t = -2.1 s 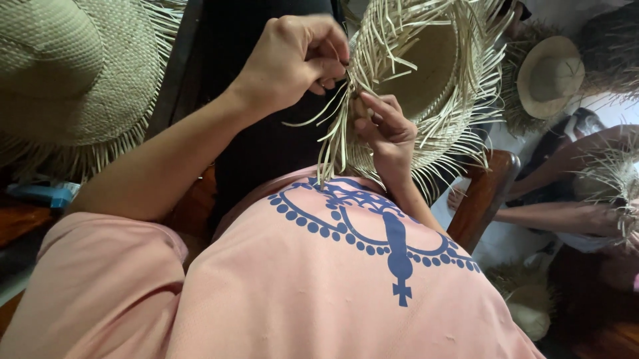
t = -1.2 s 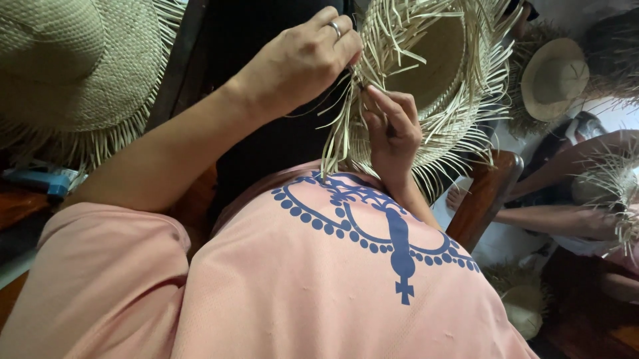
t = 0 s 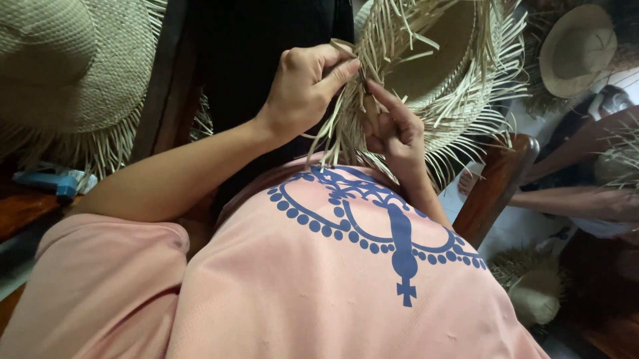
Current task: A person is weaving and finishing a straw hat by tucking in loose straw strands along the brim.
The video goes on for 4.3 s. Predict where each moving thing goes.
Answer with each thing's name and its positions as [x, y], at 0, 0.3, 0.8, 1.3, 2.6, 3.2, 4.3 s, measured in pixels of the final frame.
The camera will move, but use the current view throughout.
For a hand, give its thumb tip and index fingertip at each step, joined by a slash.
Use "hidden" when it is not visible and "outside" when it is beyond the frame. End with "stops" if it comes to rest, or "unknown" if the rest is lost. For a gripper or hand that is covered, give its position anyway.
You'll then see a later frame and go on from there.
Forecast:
unfinished fringed straw hat: [429, 66] [427, 62] [428, 64] [427, 61] [447, 58] [451, 56] [439, 60]
wooden-handled weaving needle: [368, 94] [373, 92] [378, 104] [441, 103] [404, 58] [427, 46] [385, 57]
left hand: [360, 64]/[355, 74] [352, 50]/[356, 65] [351, 45]/[362, 48] [353, 45]/[361, 50] [350, 34]/[373, 30] [362, 26]/[359, 28] [368, 22]/[376, 21]
right hand: [377, 127]/[373, 85] [373, 121]/[377, 90] [382, 132]/[378, 107] [409, 113]/[441, 93] [373, 59]/[401, 90] [402, 45]/[400, 45] [387, 84]/[390, 49]

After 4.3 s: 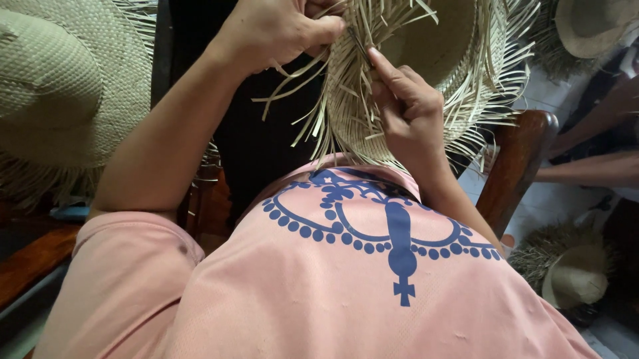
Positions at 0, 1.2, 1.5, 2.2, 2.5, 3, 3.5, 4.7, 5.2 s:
wooden-handled weaving needle: [368, 60] [364, 55] [366, 57] [361, 46] [362, 42] [360, 43] [359, 38] [356, 45] [363, 55]
left hand: [346, 28]/[353, 26] [349, 20]/[332, 32] [350, 15]/[347, 30] [344, 17]/[349, 22] [340, 10]/[354, 18] [342, 18]/[359, 24] [345, 19]/[355, 14] [342, 0]/[332, 19] [342, 28]/[349, 11]
right hand: [375, 86]/[372, 52] [368, 83]/[368, 48] [365, 85]/[371, 49] [363, 87]/[370, 44] [363, 68]/[369, 37] [360, 73]/[364, 37] [360, 71]/[364, 33] [357, 65]/[360, 38] [362, 72]/[368, 50]

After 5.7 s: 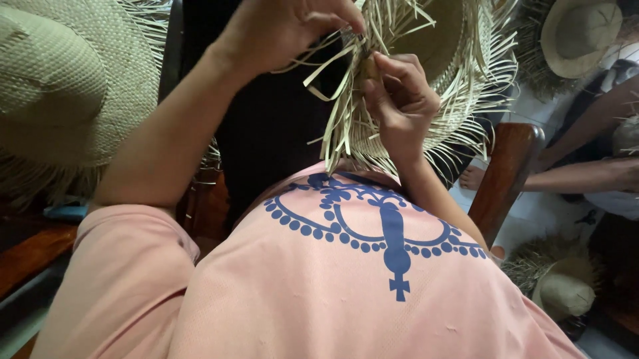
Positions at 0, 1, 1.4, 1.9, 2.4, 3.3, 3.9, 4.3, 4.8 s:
wooden-handled weaving needle: [369, 63] [374, 67] [374, 65] [371, 65] [370, 63] [375, 70] [383, 111] [386, 118] [386, 119]
left hand: [351, 26]/[360, 25] [349, 25]/[347, 24] [343, 25]/[345, 23] [350, 20]/[360, 17] [349, 10]/[326, 56] [368, 34]/[368, 42] [367, 23]/[378, 14] [367, 22]/[377, 16] [364, 15]/[372, 26]
right hand: [366, 80]/[375, 61] [371, 85]/[378, 68] [370, 84]/[378, 65] [367, 82]/[377, 62] [367, 79]/[375, 60] [379, 101]/[382, 59] [395, 129]/[384, 93] [396, 135]/[387, 101] [391, 136]/[386, 104]

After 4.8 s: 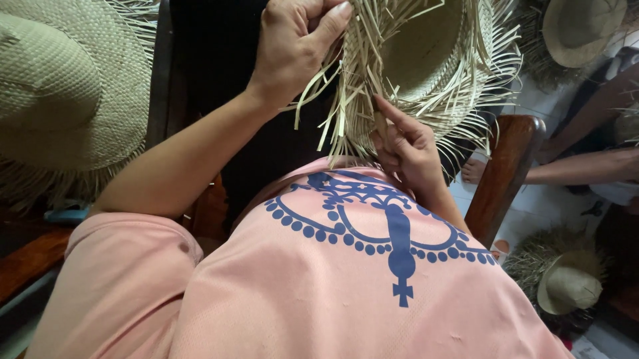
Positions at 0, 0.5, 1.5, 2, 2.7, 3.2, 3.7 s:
wooden-handled weaving needle: [378, 115] [404, 99] [392, 61] [394, 57] [394, 60] [415, 63] [369, 77]
left hand: [349, 8]/[359, 20] [352, 23]/[349, 32] [343, 29]/[330, 54] [345, 21]/[321, 52] [335, 54]/[344, 49] [337, 50]/[339, 48] [337, 52]/[346, 48]
right hand: [385, 132]/[378, 99] [406, 111]/[401, 105] [350, 68]/[377, 74] [358, 66]/[384, 68] [366, 59]/[378, 63] [408, 71]/[410, 46] [372, 88]/[369, 70]

